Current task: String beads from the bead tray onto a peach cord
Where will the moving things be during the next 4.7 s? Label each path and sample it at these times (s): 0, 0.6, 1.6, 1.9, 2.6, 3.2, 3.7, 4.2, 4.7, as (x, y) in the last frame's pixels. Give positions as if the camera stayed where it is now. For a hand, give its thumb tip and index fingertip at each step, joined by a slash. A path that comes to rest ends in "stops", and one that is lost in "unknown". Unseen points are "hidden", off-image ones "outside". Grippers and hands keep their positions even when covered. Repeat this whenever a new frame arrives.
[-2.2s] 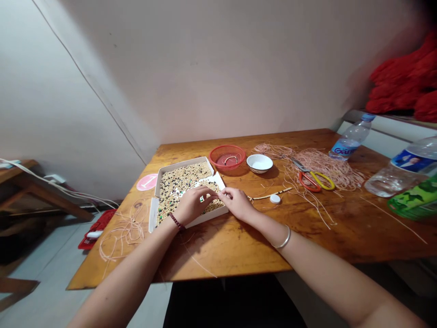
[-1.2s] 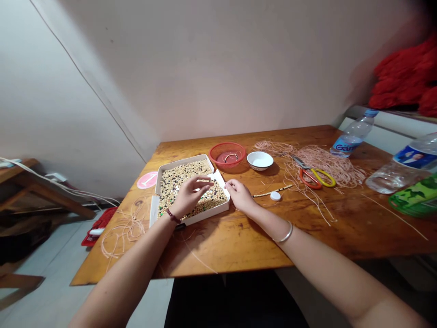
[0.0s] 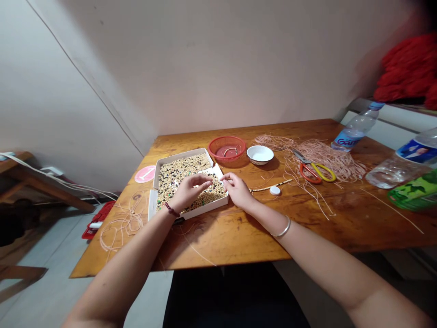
left hand: (213, 183)/(212, 181) (209, 185)/(207, 179) (213, 188)/(212, 187) stops
right hand: (223, 181)/(220, 181) (222, 179)/(220, 188) (217, 184)/(226, 193) (217, 185)/(225, 194) (214, 189)/(214, 188) (217, 190)/(217, 191) (217, 190)/(220, 192) (217, 189)/(216, 190) (215, 189)/(213, 190)

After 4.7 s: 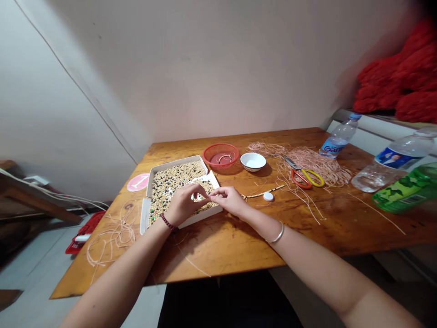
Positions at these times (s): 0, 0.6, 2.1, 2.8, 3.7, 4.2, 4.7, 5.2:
left hand: (211, 199)/(206, 197) (211, 201)/(202, 196) (212, 202)/(203, 199) (211, 199)/(208, 198) (211, 198)/(211, 198) (204, 188)/(203, 190) (207, 191)/(209, 193) (210, 197)/(208, 196)
right hand: (210, 197)/(208, 198) (212, 197)/(213, 199) (208, 199)/(208, 203) (208, 196)/(210, 200) (216, 194)/(216, 195) (220, 180)/(216, 190) (217, 184)/(215, 190) (213, 189)/(210, 192)

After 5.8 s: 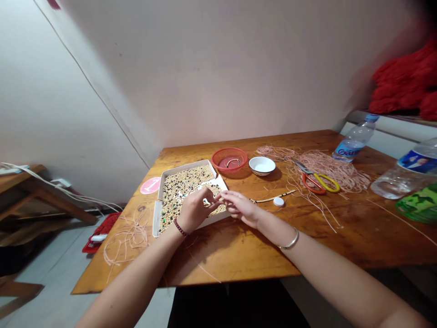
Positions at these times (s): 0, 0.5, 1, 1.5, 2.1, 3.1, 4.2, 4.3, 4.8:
left hand: (222, 203)/(212, 201) (221, 202)/(212, 203) (219, 198)/(210, 199) (219, 199)/(213, 198) (213, 193)/(216, 193) (212, 193)/(215, 193) (214, 195)/(220, 194) stops
right hand: (220, 195)/(216, 199) (220, 195)/(214, 198) (224, 191)/(220, 195) (230, 185)/(228, 188) (220, 196)/(220, 197) (221, 196)/(221, 198) (225, 191)/(222, 202) stops

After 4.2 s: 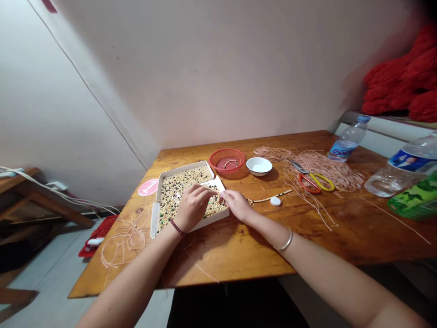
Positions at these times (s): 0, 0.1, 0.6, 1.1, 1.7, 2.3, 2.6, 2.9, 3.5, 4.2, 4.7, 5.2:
left hand: (212, 196)/(218, 195) (212, 196)/(218, 195) (210, 195)/(217, 195) (211, 195)/(218, 195) (211, 195)/(218, 194) (211, 195)/(218, 195) (212, 196)/(218, 195) (206, 186)/(204, 182) (207, 186)/(206, 189) (209, 186)/(207, 190) (212, 191)/(210, 192) (201, 187)/(199, 189)

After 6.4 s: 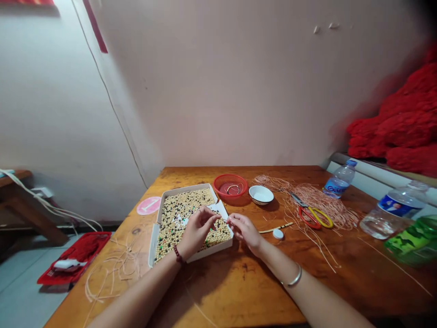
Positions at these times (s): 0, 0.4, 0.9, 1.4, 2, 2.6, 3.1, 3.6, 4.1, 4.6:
peach cord strung with beads: (261, 231) (261, 235) (260, 234) (263, 234) (270, 232) (266, 233) stops
left hand: (220, 217)/(218, 220) (224, 222)/(222, 223) (221, 220)/(218, 222) (223, 221)/(220, 222) (210, 209)/(207, 212) (219, 220)/(217, 220) (221, 225)/(221, 226) (221, 223)/(222, 225) (218, 220)/(215, 221) (211, 217)/(209, 218)
right hand: (229, 217)/(227, 224) (226, 223)/(227, 229) (226, 225)/(228, 232) (227, 220)/(228, 230) (233, 223)/(232, 224) (237, 224)/(228, 217) (228, 217)/(224, 226) (232, 214)/(231, 226) (230, 216)/(233, 227) (224, 227)/(226, 236)

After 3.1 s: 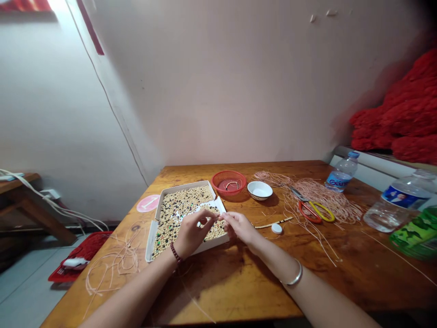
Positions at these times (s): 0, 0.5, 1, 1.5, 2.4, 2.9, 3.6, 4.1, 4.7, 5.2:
left hand: (216, 220)/(216, 221) (215, 218)/(216, 220) (213, 215)/(211, 217) (207, 213)/(205, 214) (204, 209)/(203, 210) (209, 218)/(213, 217) (215, 223)/(219, 223) (217, 221)/(219, 221) (216, 222)/(217, 223) (208, 216)/(209, 217)
right hand: (222, 212)/(220, 221) (226, 209)/(226, 221) (224, 211)/(227, 222) (218, 221)/(221, 231) (222, 215)/(226, 225) (224, 211)/(215, 227) (221, 214)/(223, 223) (223, 215)/(222, 223) (219, 219)/(222, 222) (222, 216)/(224, 220)

